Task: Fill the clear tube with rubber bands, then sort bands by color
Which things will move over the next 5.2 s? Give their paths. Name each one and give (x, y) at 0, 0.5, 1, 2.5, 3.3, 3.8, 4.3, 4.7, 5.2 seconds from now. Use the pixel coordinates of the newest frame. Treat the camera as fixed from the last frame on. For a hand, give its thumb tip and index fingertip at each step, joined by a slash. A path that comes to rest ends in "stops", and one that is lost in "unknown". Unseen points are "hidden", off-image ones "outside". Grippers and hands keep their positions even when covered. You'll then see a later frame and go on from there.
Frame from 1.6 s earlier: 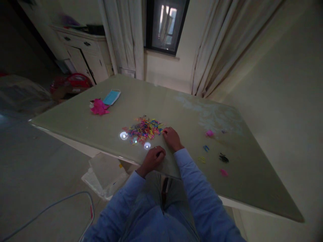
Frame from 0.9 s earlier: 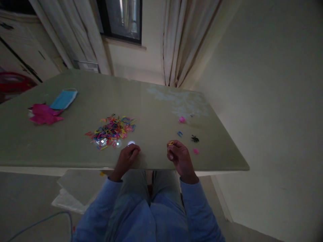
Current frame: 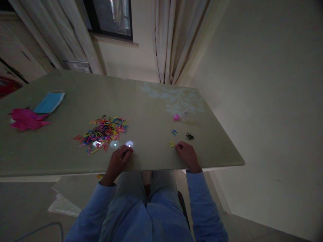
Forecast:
yellow rubber band: hidden hidden hidden hidden hidden (109, 132) (144, 140) (174, 141) (171, 144)
left hand: (130, 151)/(132, 153) (131, 150)/(133, 153) (110, 142)/(112, 139) (113, 138)/(114, 137) (112, 138)/(113, 139) (110, 137)/(112, 138) (142, 142)/(140, 147) (173, 140)/(171, 142) (168, 142)/(168, 144)
right hand: (177, 146)/(176, 148) (168, 151)/(167, 152) (157, 154)/(159, 158) (157, 154)/(158, 157) (157, 154)/(158, 157) (158, 154)/(159, 157) (157, 154)/(158, 158) (154, 158)/(152, 159) (152, 161)/(151, 161)

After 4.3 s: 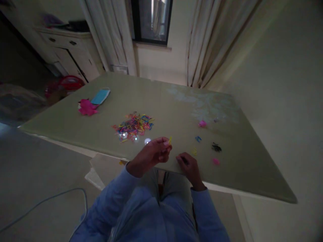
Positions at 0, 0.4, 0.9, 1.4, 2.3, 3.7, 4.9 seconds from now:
yellow rubber band: (171, 140) (198, 148) (192, 150) (194, 151) hidden hidden hidden
yellow rubber band: hidden hidden hidden hidden (153, 121) (202, 157) (195, 152)
left hand: (168, 142)/(165, 145) (197, 147)/(195, 149) (190, 147)/(189, 149) (178, 146)/(178, 146) (158, 147)/(159, 149) (157, 147)/(157, 148) (154, 142)/(155, 143)
right hand: (177, 157)/(178, 161) (174, 160)/(171, 160) (171, 162)/(170, 162) (173, 161)/(172, 164) (155, 123)/(153, 122) (204, 160)/(202, 161) (188, 159)/(186, 158)

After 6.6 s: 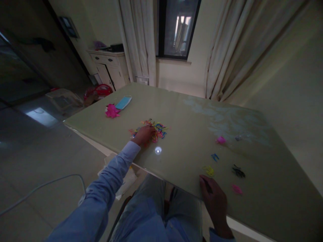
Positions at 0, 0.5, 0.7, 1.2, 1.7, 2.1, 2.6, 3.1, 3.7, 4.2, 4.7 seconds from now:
yellow rubber band: (154, 128) (166, 140) (183, 148) (212, 162) (210, 169) (210, 172) (209, 171) hidden hidden hidden hidden
left hand: (154, 133)/(154, 133) (167, 139)/(166, 140) (182, 149)/(181, 148) (209, 162)/(207, 161) (204, 168)/(207, 169) (204, 172)/(206, 173) (194, 164)/(195, 163) (174, 158)/(170, 163) (174, 165)/(166, 170) (174, 165)/(166, 169) (174, 162)/(165, 168)
right hand: (202, 180)/(200, 177) (202, 179)/(199, 177) (201, 179)/(198, 177) (201, 180)/(196, 178) (200, 181)/(196, 180) (201, 182)/(197, 183) (200, 181)/(196, 181) (200, 177)/(197, 175) (159, 142)/(158, 141) (159, 140)/(158, 141) (161, 138)/(161, 139)

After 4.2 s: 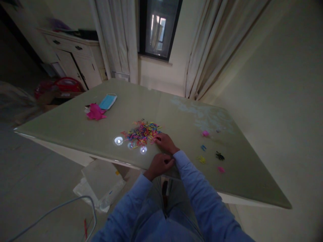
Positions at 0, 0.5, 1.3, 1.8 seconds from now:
dark brown rubber band: (155, 136) (159, 137) (203, 155) (231, 177)
right hand: (154, 140)/(153, 140) (158, 137)/(158, 138) (206, 158)/(203, 157) (231, 173)/(230, 174)

